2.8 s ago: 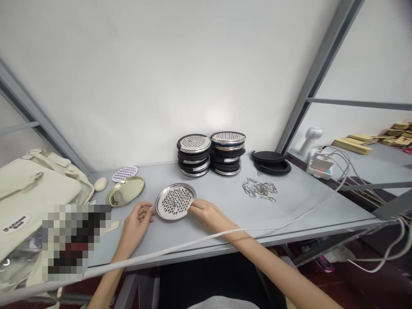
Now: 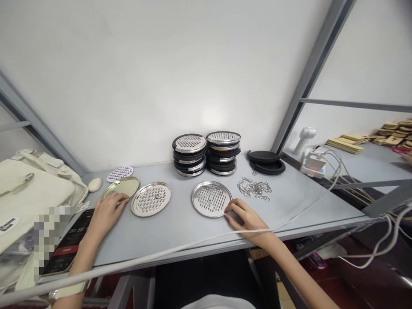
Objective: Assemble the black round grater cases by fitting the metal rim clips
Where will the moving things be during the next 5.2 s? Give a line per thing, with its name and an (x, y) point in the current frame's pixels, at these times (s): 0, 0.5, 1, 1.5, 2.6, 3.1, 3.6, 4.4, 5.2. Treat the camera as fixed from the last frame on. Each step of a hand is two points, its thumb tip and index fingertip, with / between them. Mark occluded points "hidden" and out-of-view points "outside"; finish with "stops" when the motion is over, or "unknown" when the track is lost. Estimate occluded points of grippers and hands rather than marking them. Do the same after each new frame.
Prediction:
silver perforated metal lid: (212, 199) (212, 199) (213, 198) (218, 193) stops
shiny gold metal tray: (120, 190) (121, 191) (177, 224) (188, 220) stops
lilac perforated disc: (120, 173) (120, 173) (120, 173) (120, 173) hidden hidden (154, 171) (183, 220) (189, 219)
left hand: (128, 200)/(129, 200) (118, 192)/(120, 191) (171, 250)/(180, 249) (182, 250)/(194, 247) unknown
right hand: (230, 216)/(225, 213) (229, 216)/(225, 213) (228, 214)/(226, 213) (230, 210)/(228, 209) (232, 209)/(229, 209) (233, 208)/(229, 209) (233, 208)/(229, 210) (209, 235)/(200, 219) (199, 240)/(191, 223)

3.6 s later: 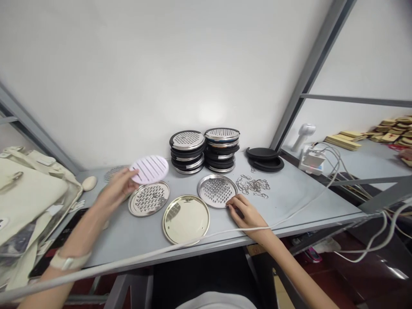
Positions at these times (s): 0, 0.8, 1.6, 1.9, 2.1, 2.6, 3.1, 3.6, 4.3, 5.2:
lilac perforated disc: (149, 169) (180, 219) (185, 218) (187, 217) (187, 217) stops
left hand: (140, 168)/(143, 170) (170, 216)/(167, 207) (167, 222)/(170, 207) (169, 222)/(169, 206) (167, 222)/(169, 207) (166, 223)/(173, 215) (166, 224)/(172, 231) (166, 223)/(172, 228) (166, 224)/(174, 225) (167, 234)/(178, 226)
right hand: (231, 206)/(226, 208) (206, 234)/(197, 217) (196, 239)/(188, 221) (199, 235)/(190, 219) (197, 236)/(187, 218) (191, 236)/(181, 226) (191, 238)/(182, 224) (189, 251)/(180, 237) (189, 249)/(179, 232) (190, 245)/(182, 232)

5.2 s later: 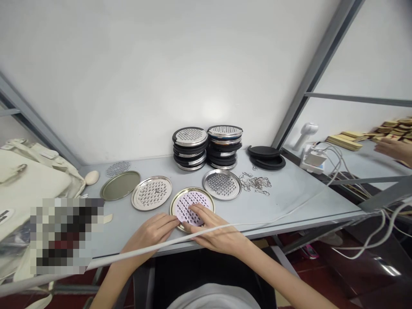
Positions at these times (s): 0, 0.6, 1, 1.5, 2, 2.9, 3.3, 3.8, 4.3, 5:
right hand: (194, 239)/(186, 226) (217, 203)/(210, 204) (186, 231)/(191, 189) (187, 233)/(191, 187) (188, 232)/(188, 189) (189, 230)/(180, 197) (187, 231)/(180, 193) (188, 236)/(181, 191) (189, 238)/(185, 192) (183, 233)/(187, 190)

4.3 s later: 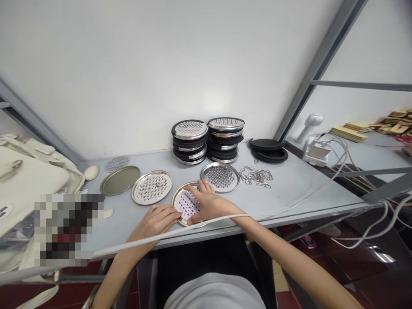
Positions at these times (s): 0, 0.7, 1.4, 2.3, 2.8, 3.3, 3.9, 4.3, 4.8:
left hand: (172, 221)/(182, 215) (174, 221)/(182, 213) (176, 221)/(184, 213) (176, 219)/(182, 215) (175, 220)/(181, 207) (175, 221)/(183, 207) (177, 228)/(184, 220) (174, 227)/(187, 223) (173, 226)/(186, 223)
right hand: (190, 232)/(185, 186) (184, 226)/(188, 184) (185, 224)/(186, 185) (187, 228)/(184, 190) (195, 211)/(191, 189) (197, 214)/(192, 198) (215, 189)/(206, 186) (214, 190)/(203, 189) (211, 192)/(200, 191)

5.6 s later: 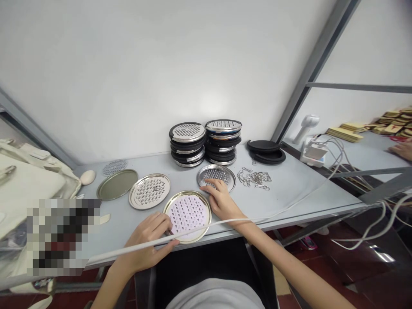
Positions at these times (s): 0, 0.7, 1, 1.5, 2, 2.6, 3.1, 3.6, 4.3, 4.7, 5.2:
silver perforated metal lid: (216, 179) (216, 178) (209, 177) (194, 201) (195, 198) (194, 200) stops
shiny gold metal tray: (187, 216) (188, 216) (195, 206) (195, 206) (196, 206) hidden hidden hidden hidden hidden hidden
lilac perforated disc: (189, 216) (189, 215) (195, 207) hidden hidden hidden hidden hidden hidden hidden hidden
left hand: (175, 238)/(173, 231) (182, 241)/(191, 222) (188, 231)/(198, 212) (184, 212)/(176, 195) (186, 215)/(176, 194) (182, 217)/(174, 198) (184, 218)/(175, 199) (183, 218)/(176, 199) stops
right hand: (212, 195)/(200, 189) (211, 191)/(208, 193) (220, 178)/(216, 180) (215, 179)/(213, 180) (209, 190)/(208, 181) (205, 195)/(205, 182) (204, 196)/(204, 185) (205, 197)/(203, 186) (204, 197)/(203, 188) (205, 195)/(203, 189) (207, 193)/(206, 185)

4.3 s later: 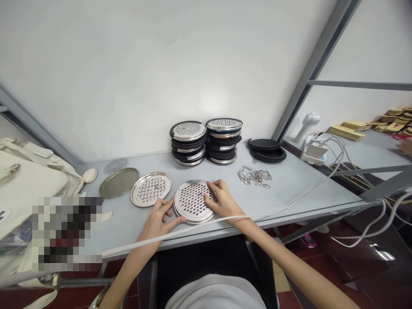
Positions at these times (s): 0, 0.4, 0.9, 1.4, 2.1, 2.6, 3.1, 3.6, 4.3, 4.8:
black round case: (265, 144) (265, 144) (265, 144) (265, 144) (265, 144) (265, 144) (265, 144) (264, 144) (220, 150) (170, 195)
left hand: (184, 216)/(177, 198) (184, 217)/(179, 197) (185, 218)/(179, 198) (172, 209)/(173, 201) (168, 207)/(170, 200) (181, 219)/(190, 203) (178, 219)/(188, 201) (179, 223)/(189, 203) (184, 227)/(188, 206) (166, 205)/(164, 205)
right hand: (205, 195)/(203, 186) (206, 193)/(204, 187) (207, 191)/(206, 183) (172, 199)/(175, 183) (177, 194)/(180, 177) (195, 191)/(195, 177) (207, 183)/(203, 172) (264, 146)/(263, 147) (222, 178)/(216, 172) (183, 223)/(171, 216)

